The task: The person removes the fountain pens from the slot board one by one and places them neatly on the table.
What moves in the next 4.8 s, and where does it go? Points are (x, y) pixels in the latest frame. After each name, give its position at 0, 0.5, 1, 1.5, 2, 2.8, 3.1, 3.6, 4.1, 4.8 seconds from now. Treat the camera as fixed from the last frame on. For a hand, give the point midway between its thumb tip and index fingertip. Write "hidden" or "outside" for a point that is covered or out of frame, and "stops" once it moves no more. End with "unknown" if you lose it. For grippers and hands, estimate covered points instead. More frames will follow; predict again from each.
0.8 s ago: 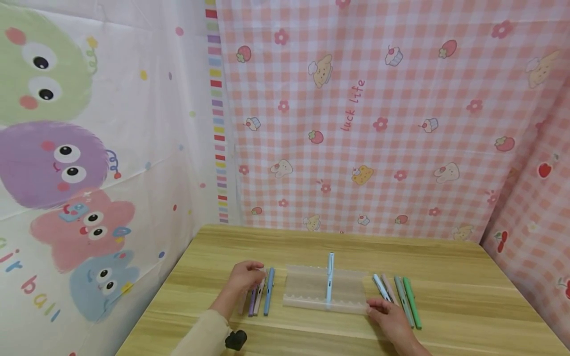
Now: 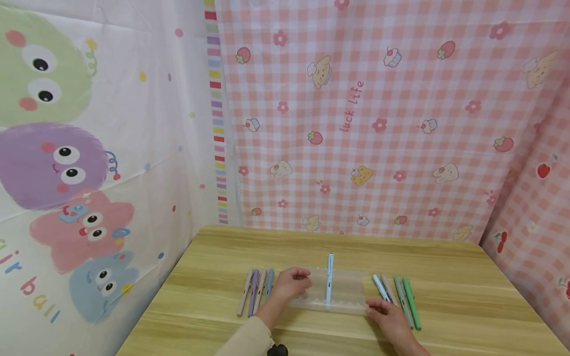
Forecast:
light blue fountain pen: (330, 280) (330, 280) (330, 280) (330, 279) (332, 273) (312, 261) (304, 260) (287, 261) (259, 266) (233, 285)
left hand: (308, 274) (322, 275) (327, 277) (328, 276) (329, 269) (310, 256) (303, 255) (287, 256) (260, 263) (237, 281)

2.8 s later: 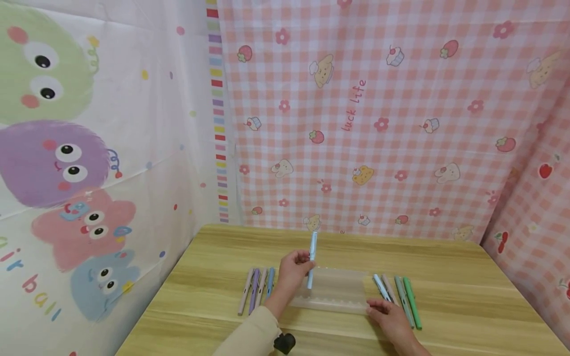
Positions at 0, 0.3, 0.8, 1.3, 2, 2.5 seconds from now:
light blue fountain pen: (313, 260) (305, 259) (288, 260) (260, 265) (235, 283) (235, 289)
left hand: (311, 255) (304, 254) (288, 255) (261, 262) (238, 280) (238, 283)

